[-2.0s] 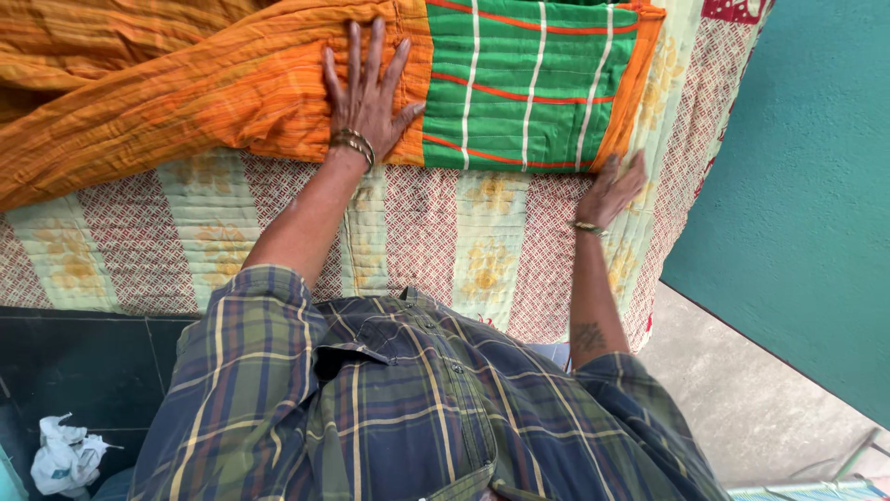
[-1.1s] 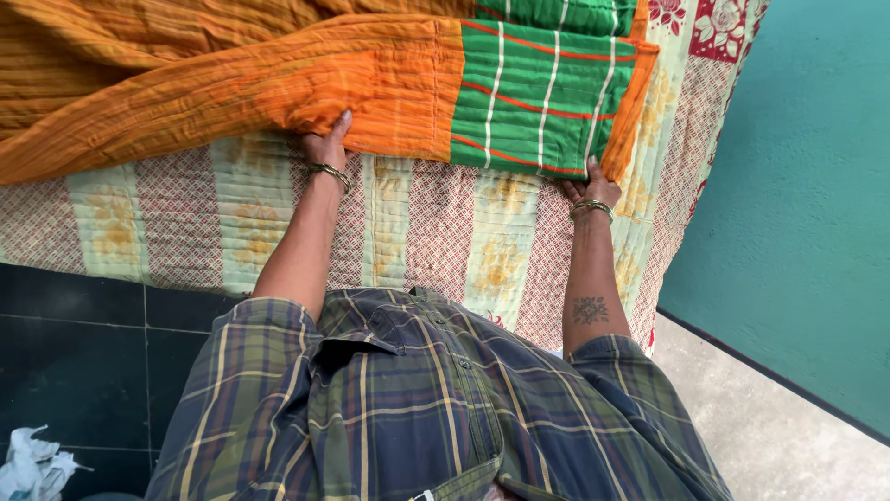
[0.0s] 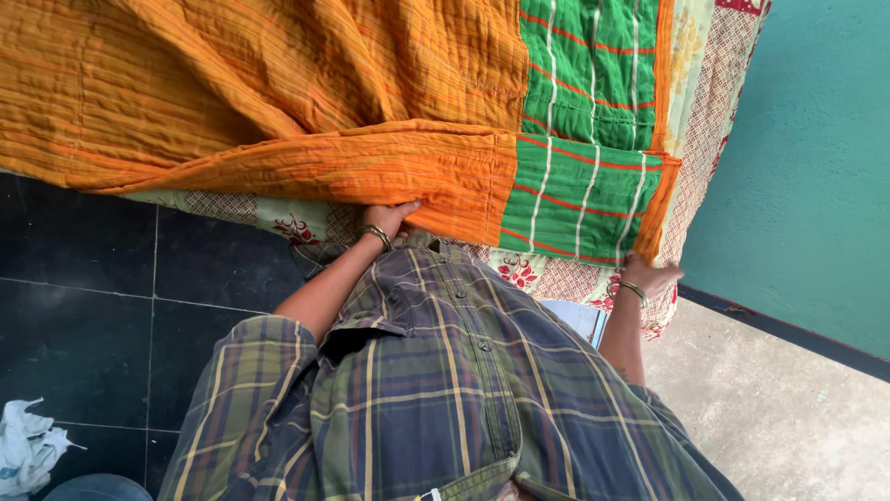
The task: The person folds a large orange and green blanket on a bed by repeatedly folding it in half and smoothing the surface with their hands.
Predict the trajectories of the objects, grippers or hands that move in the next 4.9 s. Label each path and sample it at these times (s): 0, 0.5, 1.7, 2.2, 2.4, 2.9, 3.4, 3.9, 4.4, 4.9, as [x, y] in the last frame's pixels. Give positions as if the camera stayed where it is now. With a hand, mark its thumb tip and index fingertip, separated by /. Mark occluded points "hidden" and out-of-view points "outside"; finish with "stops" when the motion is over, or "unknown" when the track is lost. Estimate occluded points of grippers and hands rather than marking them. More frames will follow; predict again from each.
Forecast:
orange and green quilted blanket: [334, 97] [330, 109] [377, 60] [377, 60] [377, 60] [382, 55] [368, 49] [350, 44] [323, 74] [325, 79]
left hand: [417, 204]/[410, 210] [412, 197]/[410, 208] [254, 204]/[244, 156] [234, 212]/[235, 165] [183, 178]/[176, 138] [157, 160]/[158, 151] [155, 165]/[138, 147] [10, 156]/[17, 150] outside outside
right hand: [629, 251]/[662, 259] [432, 209]/[459, 162] [314, 202]/[311, 147] [338, 172]/[323, 118] [327, 169]/[321, 114] [324, 167]/[321, 109] [187, 178]/[165, 113] [169, 147]/[171, 138] [134, 162]/[124, 145] [93, 120]/[84, 106]

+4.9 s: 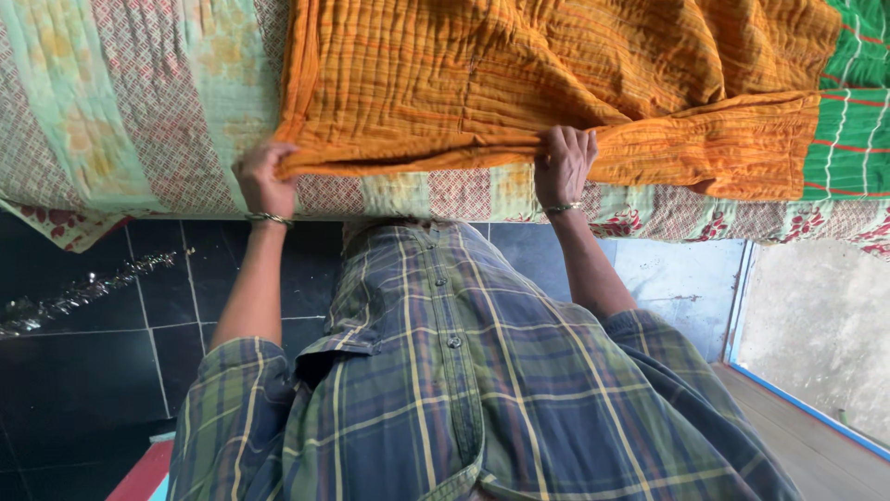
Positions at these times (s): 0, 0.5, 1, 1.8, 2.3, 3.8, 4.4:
orange and green quilted blanket: [598, 77] [602, 48] [582, 56] [517, 107] [503, 114] [539, 59] [529, 82]
left hand: [298, 168]/[295, 150] [316, 129]/[284, 102] [311, 105]/[284, 75] [276, 168]/[288, 155] [248, 184]/[249, 171] [252, 10]/[221, 3] [272, 73]/[257, 85]
right hand: [539, 151]/[540, 140] [468, 157]/[478, 117] [332, 148]/[335, 95] [277, 162]/[286, 151] [344, 228]/[357, 207] [430, 44]/[437, 16] [379, 138]/[372, 154]

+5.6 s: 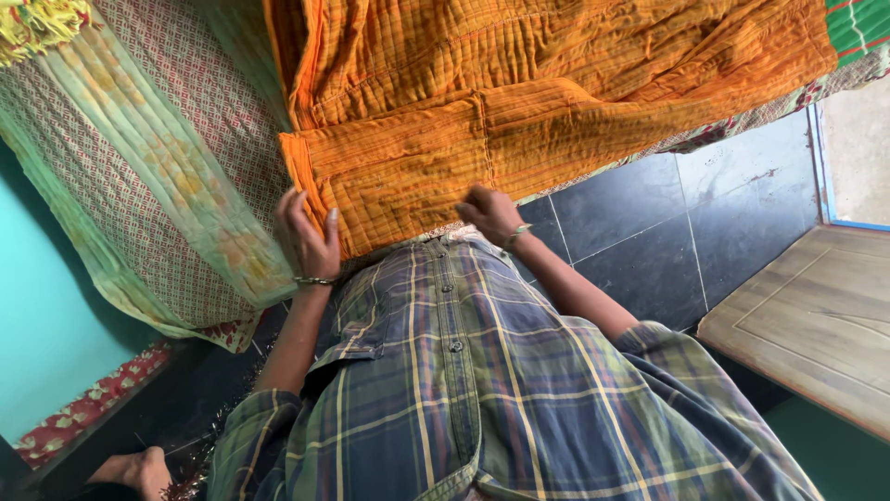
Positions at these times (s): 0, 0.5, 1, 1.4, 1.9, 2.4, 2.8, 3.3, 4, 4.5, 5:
orange and green quilted blanket: [542, 77] [551, 67] [551, 67] [558, 50] [563, 51] [557, 41] [554, 32] stops
left hand: [336, 209]/[308, 194] [381, 190]/[346, 147] [370, 155]/[323, 124] [491, 140]/[442, 109] [496, 133]/[442, 106] [496, 133]/[441, 106] [532, 117]/[495, 90] [592, 127]/[552, 73] [593, 126]/[552, 72] [594, 126]/[554, 70] [633, 112]/[595, 61]
right hand: [455, 205]/[464, 208] [437, 201]/[444, 144] [509, 156]/[512, 123] [672, 75]/[669, 59] [694, 75]/[683, 62] [724, 21]/[732, 6] [652, 87]/[670, 43] [640, 109]/[668, 25] [635, 117]/[678, 57] [648, 126]/[660, 84] [717, 110]/[738, 67]

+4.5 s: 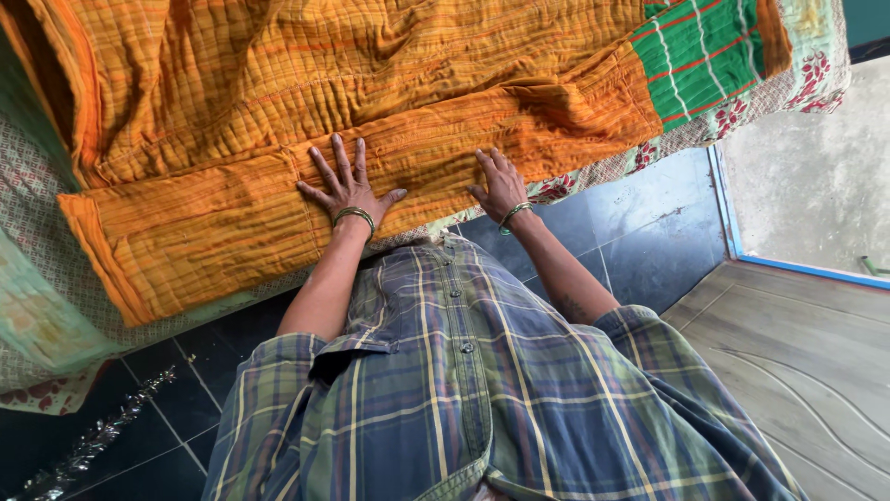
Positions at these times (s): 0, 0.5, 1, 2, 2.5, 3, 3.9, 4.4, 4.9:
orange and green quilted blanket: [396, 90] [396, 90] [396, 90] [433, 78] [443, 79] [470, 70] [515, 53] [545, 48] [591, 34]
left hand: [406, 193]/[358, 139] [454, 177]/[408, 129] [539, 176]/[500, 126] [544, 170]/[499, 121] [562, 155]/[517, 112] [558, 147]/[513, 110] [638, 94]/[591, 57] [635, 94]/[593, 56] [642, 87]/[594, 55]
right hand: [471, 190]/[479, 151] [538, 177]/[552, 137] [625, 155]/[639, 115] [615, 95]/[616, 75] [610, 81]/[608, 51] [642, 54]/[648, 31] [738, 6]/outside outside [726, 67]/[760, 19]

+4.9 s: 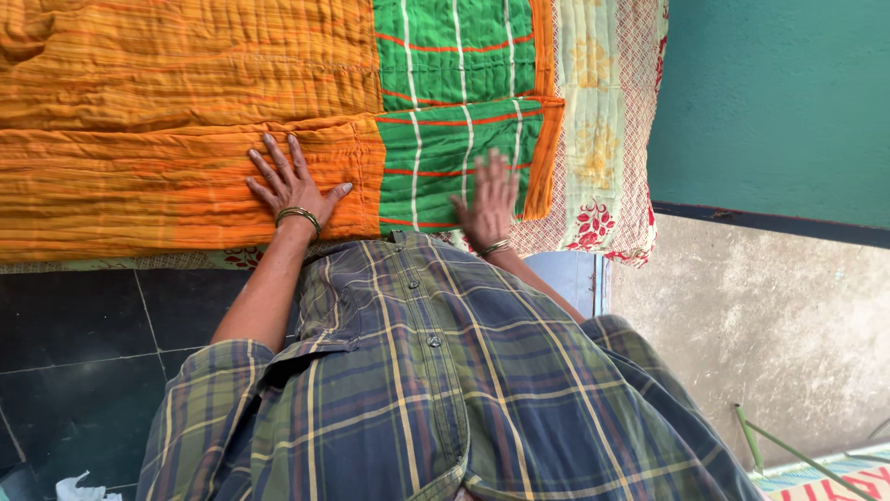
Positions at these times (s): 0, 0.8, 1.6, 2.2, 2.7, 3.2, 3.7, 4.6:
orange and green quilted blanket: [278, 111] [247, 118] [265, 129] [251, 131] [286, 140] [293, 154] [315, 132] [364, 137]
left hand: [351, 186]/[288, 136] [349, 186]/[285, 138] [352, 180]/[313, 142] [307, 145]/[293, 124] [296, 143]/[286, 122] [339, 232]/[346, 232] [343, 205]/[338, 208] [394, 233]/[390, 237]
right hand: [456, 194]/[491, 156] [519, 180]/[558, 160] [532, 155]/[532, 159] [532, 166]/[538, 176] [528, 176]/[534, 174] [529, 172]/[540, 178] [526, 148]/[532, 158] [567, 167]/[584, 170]

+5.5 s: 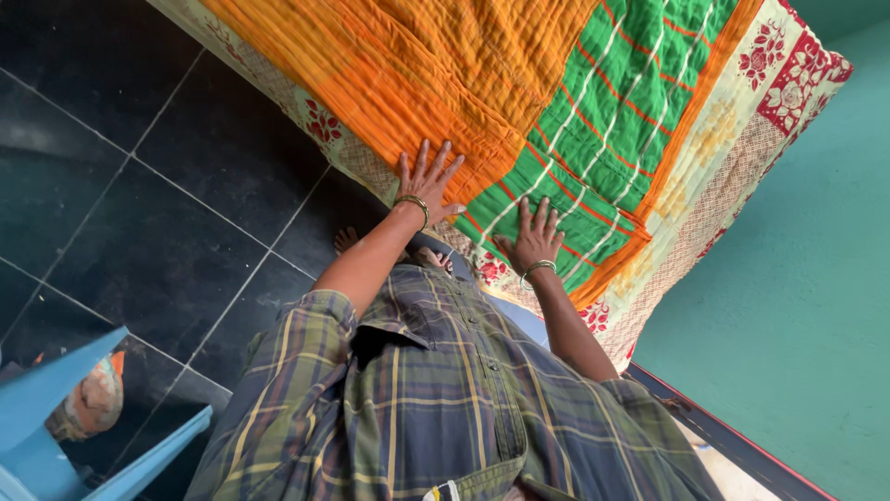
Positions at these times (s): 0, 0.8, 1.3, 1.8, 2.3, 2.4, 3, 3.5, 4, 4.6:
orange and green quilted blanket: [494, 84] [494, 84] [494, 84] [494, 84] [494, 84] [494, 84] [494, 84] [494, 84] outside outside
left hand: [463, 210]/[462, 157] [314, 116]/[287, 60] [300, 89]/[292, 37] [273, 30]/outside outside outside outside outside outside outside
right hand: [492, 239]/[525, 200] [413, 182]/[453, 142] [409, 137]/[467, 125] [297, 35]/outside outside outside outside outside outside outside

